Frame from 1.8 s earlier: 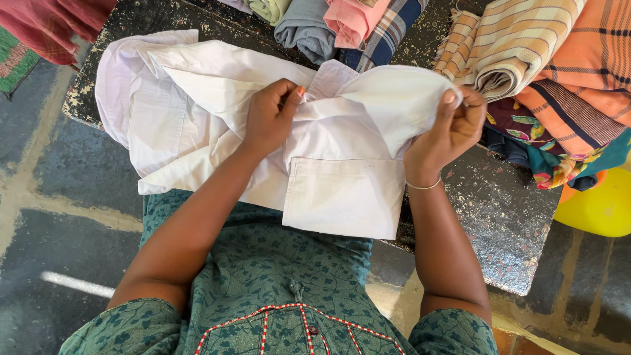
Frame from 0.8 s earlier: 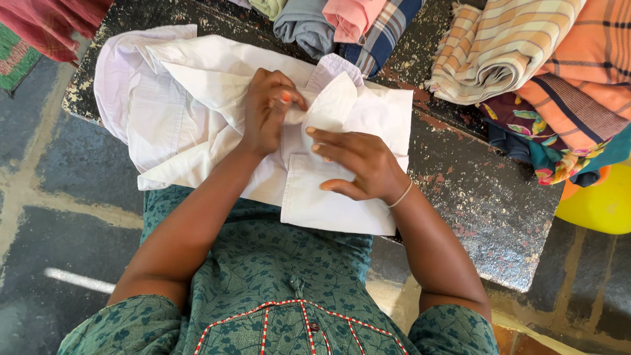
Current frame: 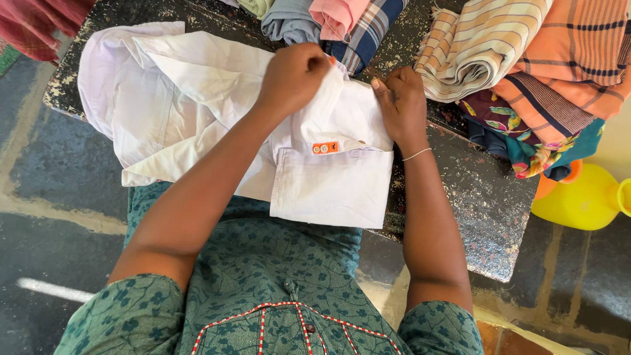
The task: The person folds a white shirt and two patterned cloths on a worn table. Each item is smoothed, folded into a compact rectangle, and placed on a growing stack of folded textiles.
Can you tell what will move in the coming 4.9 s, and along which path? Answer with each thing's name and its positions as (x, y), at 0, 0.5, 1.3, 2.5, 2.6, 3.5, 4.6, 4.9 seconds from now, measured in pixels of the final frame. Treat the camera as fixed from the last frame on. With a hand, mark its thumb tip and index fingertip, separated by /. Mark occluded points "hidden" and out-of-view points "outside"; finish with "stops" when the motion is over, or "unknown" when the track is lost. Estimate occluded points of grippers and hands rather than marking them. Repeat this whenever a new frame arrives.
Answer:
white shirt with pink panel: (266, 128) (253, 127) (253, 123) (254, 128) (255, 128) (252, 126) (252, 135) (260, 136)
left hand: (331, 57)/(324, 63) (334, 108)/(338, 79) (303, 161)/(310, 150) (322, 170)/(318, 163) (324, 187)/(327, 181) (306, 135)/(316, 104) (160, 159)/(135, 144) (183, 153)/(152, 113)
right hand: (373, 82)/(384, 90) (408, 66)/(409, 74) (377, 94)/(381, 105) (346, 135)/(348, 126) (342, 137)/(344, 130) (391, 81)/(395, 82) (391, 79)/(400, 89) (387, 82)/(396, 90)

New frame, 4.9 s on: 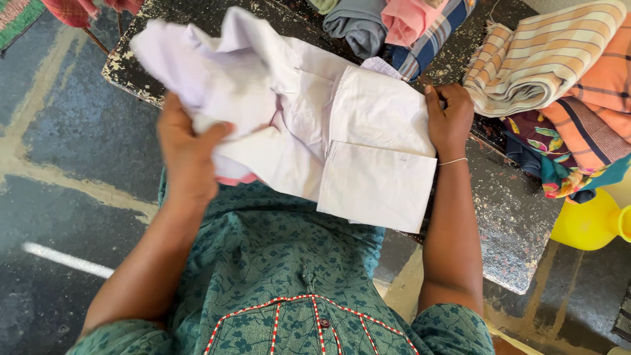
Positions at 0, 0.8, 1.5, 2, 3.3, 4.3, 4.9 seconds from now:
white shirt with pink panel: (301, 123) (384, 133) (379, 142) (356, 140) (401, 138) (396, 135) (412, 152)
left hand: (233, 129)/(208, 84) (409, 213)/(434, 182) (373, 178)/(388, 138) (367, 170)/(363, 127) (363, 195)/(381, 175) (384, 93)/(358, 56) (396, 110)/(394, 53)
right hand: (427, 88)/(434, 97) (453, 91)/(437, 98) (477, 81)/(453, 91) (452, 172)/(444, 169) (375, 203)/(394, 175) (470, 30)/(474, 25) (412, 78)/(432, 64)

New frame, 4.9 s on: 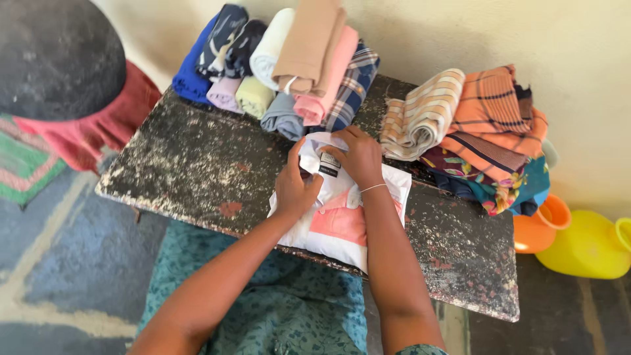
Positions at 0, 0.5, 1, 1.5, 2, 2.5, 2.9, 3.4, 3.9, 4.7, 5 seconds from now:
white shirt with pink panel: (340, 202) (340, 196) (339, 188) (335, 193) (329, 193) (330, 197) (332, 199) (332, 195) (338, 190) (340, 194) (338, 197)
left hand: (318, 174)/(301, 136) (329, 134)/(327, 117) (327, 138)/(327, 122) (328, 140)/(323, 113) (320, 133)/(318, 125) (331, 133)/(328, 131) (317, 132)/(325, 121) (310, 130)/(318, 123) (317, 126)/(328, 116) (316, 141)/(332, 125) (319, 142)/(333, 126)
right hand: (322, 149)/(335, 137) (344, 136)/(350, 131) (332, 135)/(356, 97) (338, 146)/(345, 117) (357, 155)/(357, 140) (370, 148)/(374, 143) (375, 144)/(379, 145) (380, 152)/(385, 145) (415, 142)/(408, 142) (402, 162)/(404, 153) (392, 174)/(399, 160)

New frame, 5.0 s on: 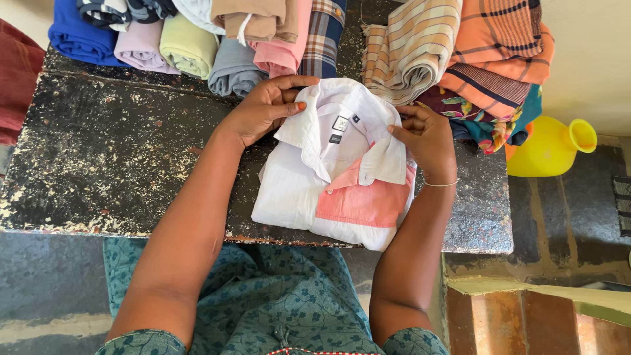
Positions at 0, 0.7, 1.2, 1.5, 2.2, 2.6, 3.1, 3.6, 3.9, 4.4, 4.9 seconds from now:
white shirt with pink panel: (337, 168) (338, 167) (332, 170) (333, 171) (340, 157) (337, 164) (346, 177) (344, 174) (346, 175) (348, 173) (347, 182)
left hand: (305, 110)/(316, 85) (310, 104)/(306, 85) (303, 108)/(310, 80) (298, 101)/(307, 74) (313, 171)/(312, 156) (309, 229)/(326, 191) (307, 226)/(327, 207) (322, 212)/(318, 191) (325, 235)/(335, 200) (334, 217)/(335, 185) (338, 228)/(336, 200)
right hand: (391, 129)/(396, 110) (407, 106)/(409, 92) (371, 123)/(385, 105) (387, 115)/(392, 105) (340, 207)/(346, 176) (328, 230)/(332, 192) (357, 241)/(350, 219) (356, 213)/(356, 206) (362, 205)/(362, 196) (341, 227)/(360, 207) (340, 220)/(362, 206)

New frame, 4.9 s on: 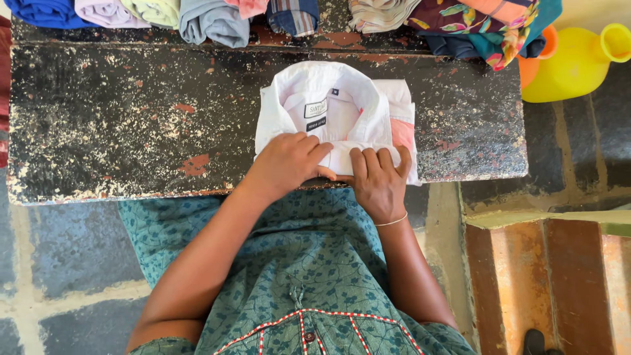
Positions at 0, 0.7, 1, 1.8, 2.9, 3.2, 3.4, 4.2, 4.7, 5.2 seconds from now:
white shirt with pink panel: (337, 126) (334, 135) (336, 139) (343, 127) (335, 109) (339, 113) (335, 97) (342, 93) (368, 66) outside
left hand: (332, 177)/(327, 147) (345, 180)/(341, 140) (348, 181)/(343, 144) (349, 144)/(342, 125) (362, 60)/(345, 74) (347, 56)/(340, 58) (351, 91)/(336, 66) (367, 113)/(297, 63) (349, 37)/outside (335, 34)/(338, 11)
right hand: (334, 168)/(356, 150) (338, 167)/(348, 153) (350, 167)/(367, 156) (342, 159)/(359, 130) (345, 141)/(355, 101) (349, 138)/(355, 97) (352, 123)/(358, 91) (368, 114)/(355, 95) (369, 99)/(365, 70) (364, 29)/outside

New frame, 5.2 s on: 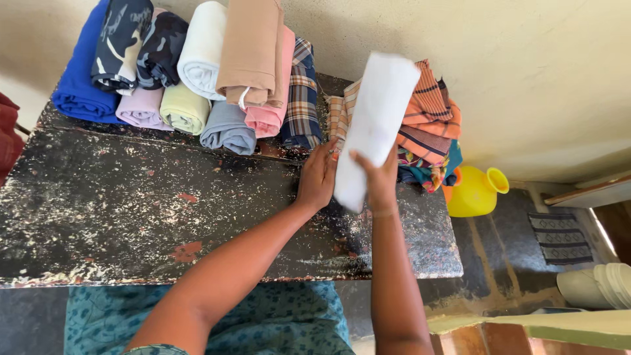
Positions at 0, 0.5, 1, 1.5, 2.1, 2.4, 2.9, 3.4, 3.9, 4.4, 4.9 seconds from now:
white shirt with pink panel: (375, 128) (334, 98) (330, 105) (347, 97) (329, 112) (329, 106) (327, 110) (326, 107) (325, 98) (325, 105) (325, 105)
cream and tan striped cloth: (343, 110) (343, 110) (343, 110) (343, 110) (343, 110) (343, 110) (343, 110) (343, 110) (343, 110) (373, 97) (373, 101)
left hand: (333, 157)/(334, 142) (328, 161)/(327, 163) (330, 174)/(308, 147) (328, 176)/(303, 145) (329, 176)/(318, 150) (326, 172)/(340, 151) (307, 149)/(310, 143) (320, 160)/(328, 148) (320, 153)/(329, 143) (332, 159)/(334, 161) (329, 164)/(331, 166)
right hand: (354, 156)/(373, 135) (321, 118)/(357, 92) (321, 123)/(347, 97) (328, 120)/(365, 94) (322, 116)/(342, 98) (321, 116)/(342, 102) (328, 113)/(340, 104) (325, 114)/(336, 104) (329, 110)/(327, 100) (359, 113)/(386, 96) (382, 107)/(406, 96)

